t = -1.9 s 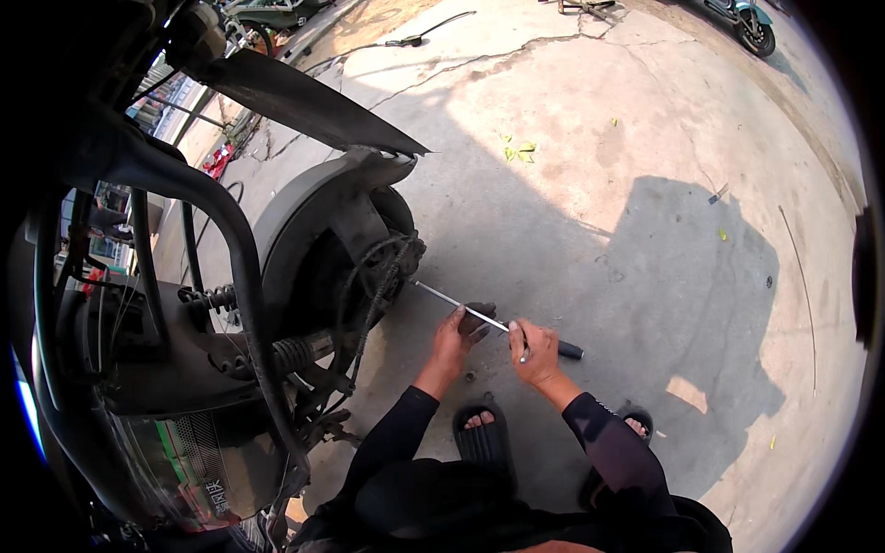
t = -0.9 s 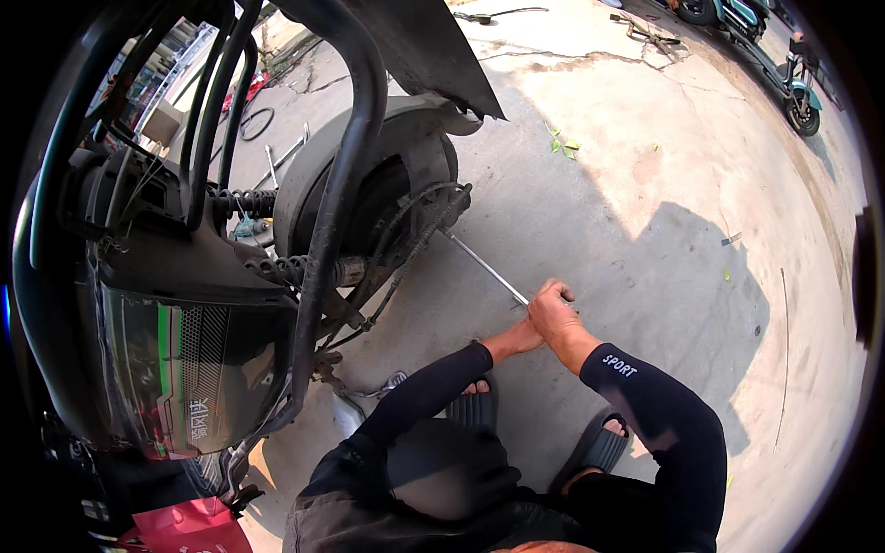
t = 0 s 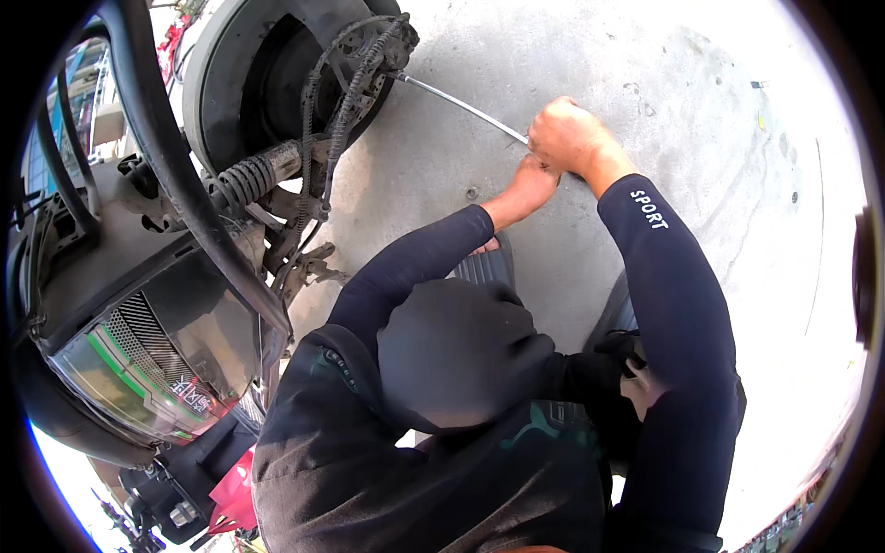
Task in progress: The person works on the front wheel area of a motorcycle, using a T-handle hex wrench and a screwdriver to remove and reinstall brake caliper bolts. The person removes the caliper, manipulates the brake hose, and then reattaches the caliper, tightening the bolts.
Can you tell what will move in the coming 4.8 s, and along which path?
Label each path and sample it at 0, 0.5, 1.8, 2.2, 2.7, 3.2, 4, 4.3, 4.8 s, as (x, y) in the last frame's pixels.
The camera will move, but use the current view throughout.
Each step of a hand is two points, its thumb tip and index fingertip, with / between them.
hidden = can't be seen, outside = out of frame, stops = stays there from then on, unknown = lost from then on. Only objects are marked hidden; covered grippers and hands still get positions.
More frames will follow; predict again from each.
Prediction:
T-handle socket wrench: (477, 112) (463, 118) (451, 143) (460, 119) (455, 108) (446, 96) (457, 93) (458, 90) (544, 84)
left hand: (560, 160)/(560, 168) (552, 165)/(545, 191) (388, 83)/(401, 87) (355, 80)/(380, 71) (359, 81)/(373, 61) (565, 215)/(532, 106) (593, 98)/(574, 112) (585, 94)/(566, 106) (559, 227)/(532, 203)
right hand: (554, 143)/(565, 142) (545, 146)/(553, 144) (513, 180)/(498, 180) (520, 141)/(514, 158) (521, 137)/(515, 148) (510, 145)/(512, 132) (503, 132)/(511, 106) (498, 115)/(496, 97) (593, 113)/(587, 101)

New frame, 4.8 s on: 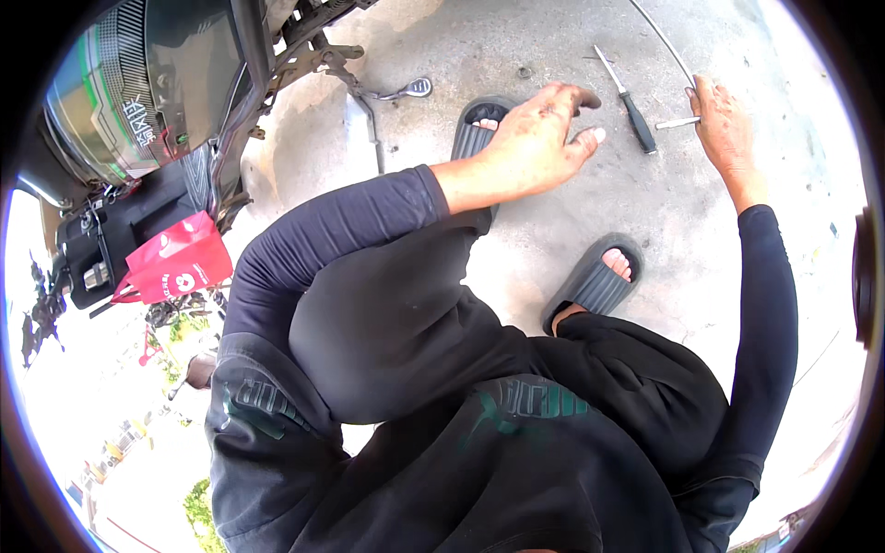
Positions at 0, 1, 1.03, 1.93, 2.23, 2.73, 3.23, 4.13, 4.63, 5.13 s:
T-handle socket wrench: (666, 44) (671, 63) stops
small axle nut: (524, 72) (524, 72) (524, 72) hidden hidden hidden hidden (528, 61) outside hidden
left hand: (599, 140)/(588, 105) (491, 116)/(484, 104) (494, 117)/(487, 104) (496, 126)/(488, 86) (495, 131)/(488, 90) (491, 136)/(487, 95) (498, 129)/(490, 87) (504, 115)/(486, 60) (498, 123)/(484, 67) (499, 122)/(484, 67)
right hand: (693, 98)/(695, 86) (541, 116)/(546, 100) (543, 119)/(549, 103) outside outside outside outside (529, 76)/(531, 67) outside outside

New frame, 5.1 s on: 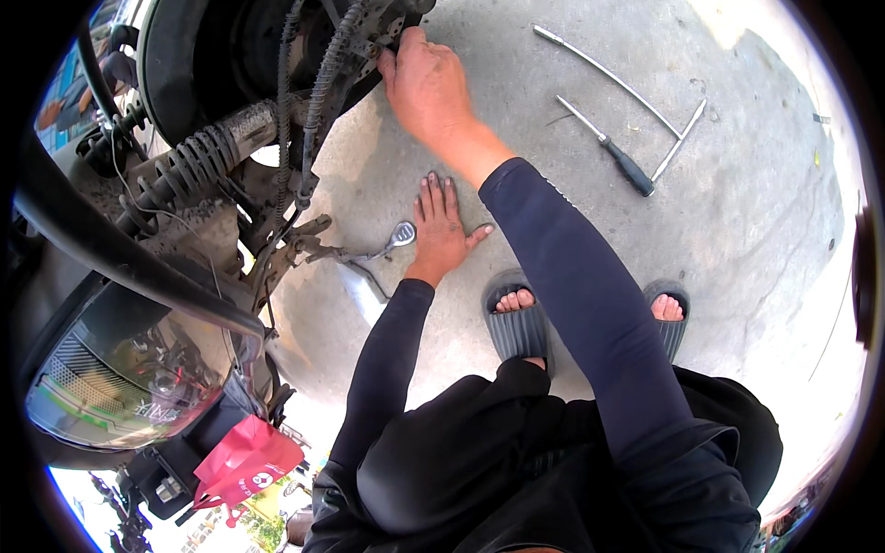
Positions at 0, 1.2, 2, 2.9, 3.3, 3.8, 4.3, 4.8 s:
silver swingarm cover: (364, 290) (364, 290) (364, 290) (367, 297) (364, 305) (377, 336) stops
left hand: (487, 230)/(444, 182) (490, 227)/(445, 176) (497, 226)/(458, 187) (401, 314)/(367, 324) (402, 319)/(364, 326) (364, 357)/(375, 354) (367, 359)/(374, 361) (424, 296)/(405, 282)
right hand: (383, 58)/(407, 53) (405, 37)/(386, 67) (404, 19)/(393, 44) (400, 4)/(384, 32) (399, 12)/(390, 39) (406, 11)/(399, 36) outside/(402, 29) (400, 27)/(389, 48)

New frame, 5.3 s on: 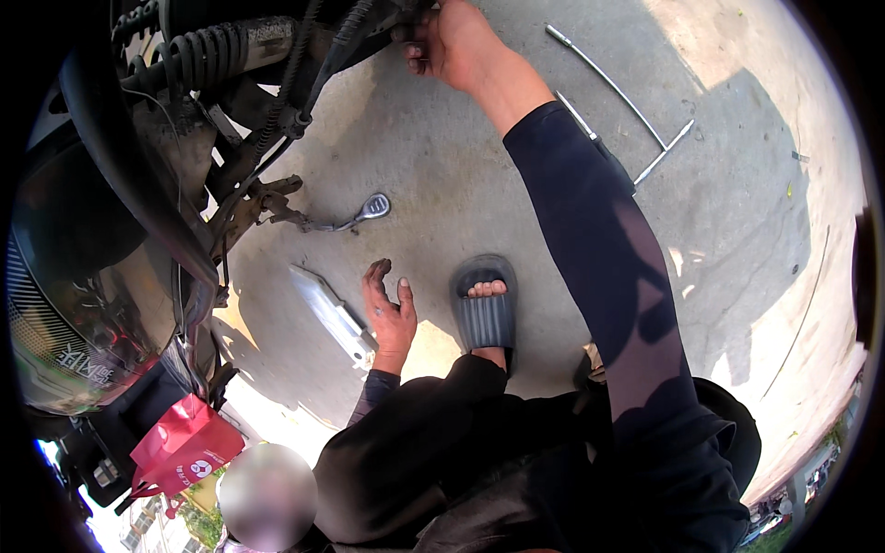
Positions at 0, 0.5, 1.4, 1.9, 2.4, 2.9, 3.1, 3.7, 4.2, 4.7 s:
left hand: (404, 280)/(388, 263) (408, 277)/(394, 260) (407, 267)/(393, 249) (414, 265)/(402, 247) (413, 267)/(403, 248) (416, 266)/(407, 249) (417, 266)/(410, 249) (423, 265)/(414, 248) (419, 264)/(411, 248) (405, 259)/(391, 236)
right hand: outside/(405, 5) outside/(397, 9) outside/(375, 15) outside/(404, 17) outside/(401, 12) outside/(399, 10) outside/(398, 8) outside/(397, 10) outside/(398, 5) outside/(378, 16)

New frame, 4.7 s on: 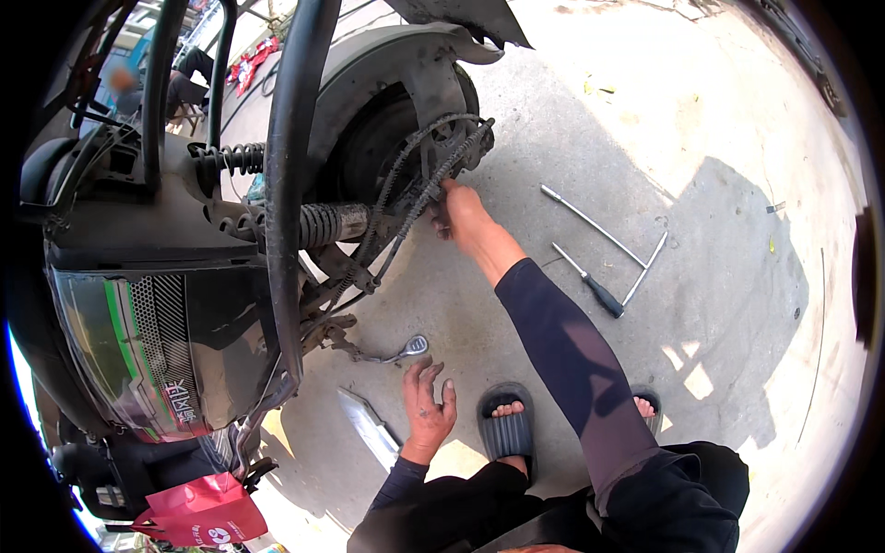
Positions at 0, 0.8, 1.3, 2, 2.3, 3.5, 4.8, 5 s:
four-way cross wrench: hidden hidden hidden (321, 115) (321, 115) (321, 115) (306, 120) (282, 98)
left hand: (451, 380)/(442, 361) (311, 75)/(281, 119) (316, 93)/(300, 134) (655, 158)/(528, 152) unknown
right hand: (450, 176)/(435, 191) (785, 190)/(783, 202) (812, 213)/(811, 218) unknown

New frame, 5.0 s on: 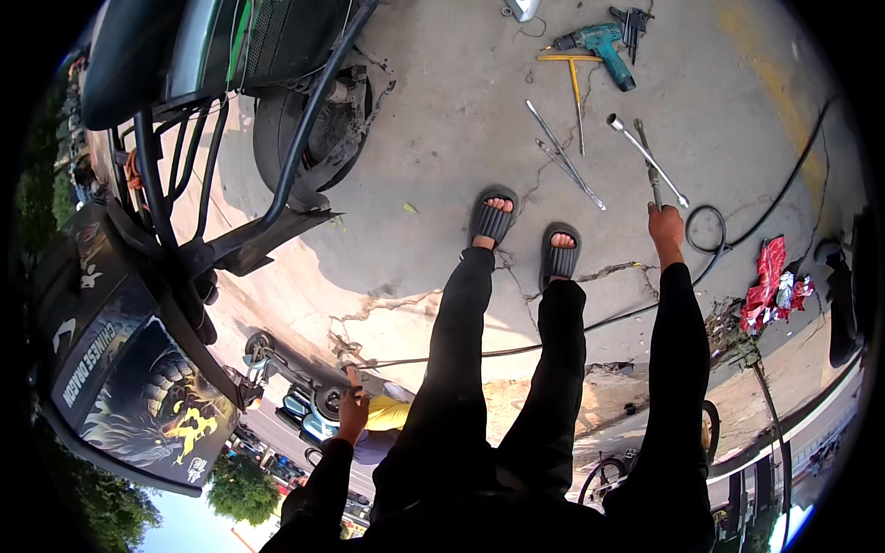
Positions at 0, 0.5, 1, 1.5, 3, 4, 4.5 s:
four-way cross wrench: (650, 160) (377, 431) (262, 492) (190, 425) (59, 168) (138, 141) (248, 106)
left hand: (367, 397)/(360, 388) (372, 454)/(328, 444) (290, 479)/(261, 477) (200, 418)/(203, 419) (64, 170)/(68, 168) (155, 135)/(158, 124) (259, 107)/(260, 100)
right hand: (647, 205)/(656, 216) (439, 436)/(447, 424) (278, 489)/(280, 478) (165, 404)/(168, 391) (74, 196)/(83, 192) (113, 152)/(114, 153) (218, 109)/(222, 107)

